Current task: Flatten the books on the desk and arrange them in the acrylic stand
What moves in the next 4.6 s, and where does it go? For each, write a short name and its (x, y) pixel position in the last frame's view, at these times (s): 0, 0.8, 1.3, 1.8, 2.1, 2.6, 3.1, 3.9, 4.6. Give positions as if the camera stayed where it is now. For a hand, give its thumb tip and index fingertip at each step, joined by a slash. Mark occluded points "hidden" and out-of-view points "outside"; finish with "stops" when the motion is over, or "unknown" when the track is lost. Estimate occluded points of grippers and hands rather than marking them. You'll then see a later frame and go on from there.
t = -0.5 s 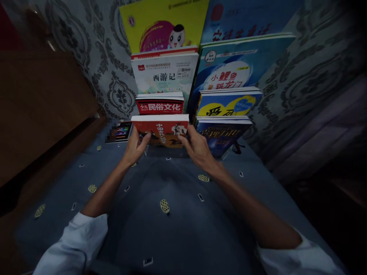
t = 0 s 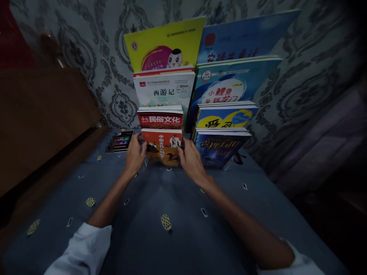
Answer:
black animal book with lion cover: (121, 141) (121, 141) (120, 141) (121, 141) (121, 141) (124, 182) (134, 201) (211, 240) (213, 238)
left hand: (146, 141)/(144, 134) (135, 139)/(139, 136) (132, 149)/(124, 147) (123, 150)/(124, 147) (122, 148)/(125, 147) (125, 201)/(131, 193) (126, 186)/(125, 173) (184, 212)/(185, 191) (200, 214)/(195, 189)
right hand: (180, 147)/(177, 139) (178, 150)/(175, 140) (176, 162)/(177, 146) (169, 190)/(165, 175) (169, 191)/(163, 178) (168, 191)/(161, 181) (168, 198)/(159, 189) (176, 211)/(174, 188) (221, 205)/(212, 185)

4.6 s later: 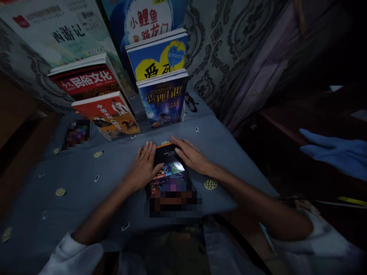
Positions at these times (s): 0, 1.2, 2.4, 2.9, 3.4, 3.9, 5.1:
black animal book with lion cover: (171, 176) (168, 159) (163, 162) (167, 159) (167, 159) (168, 158) (166, 162)
left hand: (162, 163)/(157, 145) (176, 178)/(181, 159) (143, 150)/(150, 141) (144, 150)/(150, 141) (160, 149)/(159, 137) (192, 193)/(201, 173) (163, 159)/(161, 148)
right hand: (175, 150)/(168, 137) (177, 147)/(170, 139) (156, 188)/(145, 184) (168, 141)/(160, 134) (172, 130)/(164, 125) (170, 134)/(163, 130) (181, 164)/(173, 152)

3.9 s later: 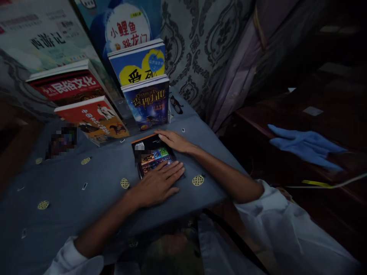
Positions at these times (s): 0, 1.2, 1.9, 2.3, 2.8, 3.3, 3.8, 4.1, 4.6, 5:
black animal book with lion cover: (156, 158) (155, 162) (155, 162) (155, 161) (157, 160) (155, 162) (154, 162) (155, 162) (154, 163) (148, 146)
left hand: (180, 191)/(188, 171) (152, 160)/(150, 150) (146, 180)/(144, 163) (151, 208)/(149, 188) (151, 206)/(149, 186) (153, 207)/(150, 187) (148, 186)/(144, 171) (139, 169)/(136, 158) (147, 161)/(143, 153) (135, 151)/(132, 138)
right hand: (158, 135)/(151, 132) (169, 163)/(161, 153) (169, 164)/(161, 152) (160, 167)/(150, 159) (146, 147)/(143, 138) (165, 164)/(161, 152) (167, 170)/(162, 157) (168, 171)/(163, 157) (168, 171)/(163, 154) (164, 151)/(162, 143)

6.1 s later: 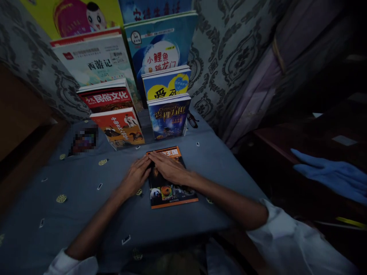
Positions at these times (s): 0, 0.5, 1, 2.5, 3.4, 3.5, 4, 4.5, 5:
left hand: (149, 169)/(154, 159) (152, 167)/(154, 157) (183, 181)/(189, 168) (149, 161)/(157, 154) (172, 156)/(178, 150) (175, 155)/(180, 148) (186, 187)/(189, 172) (163, 183)/(164, 166) (166, 201)/(160, 179)
right hand: (159, 166)/(147, 156) (178, 152)/(170, 146) (179, 149)/(171, 143) (173, 206)/(160, 191) (182, 185)/(172, 169) (182, 185)/(172, 170) (190, 177)/(185, 160) (183, 182)/(176, 167) (184, 200)/(176, 181)

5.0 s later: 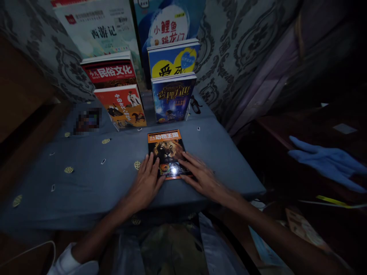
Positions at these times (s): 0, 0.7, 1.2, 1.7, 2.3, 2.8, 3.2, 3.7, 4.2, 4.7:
left hand: (164, 175)/(160, 157) (157, 149)/(158, 143) (155, 152)/(163, 146) (150, 160)/(164, 152) (151, 159)/(163, 152) (152, 160)/(164, 151) (152, 159)/(164, 152) (148, 159)/(159, 144) (149, 172)/(163, 159) (148, 157)/(155, 150)
right hand: (181, 175)/(175, 159) (183, 153)/(181, 143) (187, 144)/(177, 142) (152, 147)/(142, 142) (175, 152)/(167, 143) (183, 188)/(175, 167) (183, 178)/(175, 164) (187, 174)/(173, 166) (187, 173)/(174, 167) (181, 156)/(174, 145)

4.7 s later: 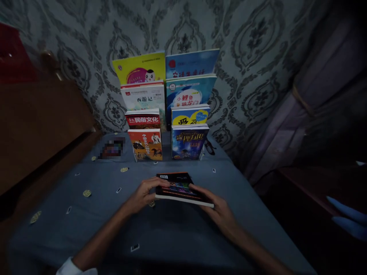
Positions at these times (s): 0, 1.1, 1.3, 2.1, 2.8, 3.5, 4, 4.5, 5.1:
black animal book with lion cover: (180, 189) (153, 172) (150, 160) (147, 140) (148, 143) stops
black book with colorful back cover: (112, 148) (112, 148) (112, 148) (112, 148) (112, 148) (112, 148) (113, 147) (112, 160) (111, 179)
left hand: (166, 195)/(171, 188) (129, 162)/(144, 168) (129, 152)/(141, 158) (131, 132)/(136, 141) (135, 139)/(134, 134) (133, 138)/(135, 136) (112, 140)/(114, 138) unknown
right hand: (196, 200)/(189, 186) (167, 179)/(165, 162) (164, 167)/(163, 153) (158, 142)/(158, 141) (162, 144)/(160, 141) (162, 144)/(159, 140) (161, 144)/(160, 137) (162, 171)/(159, 158) (173, 186)/(166, 178)

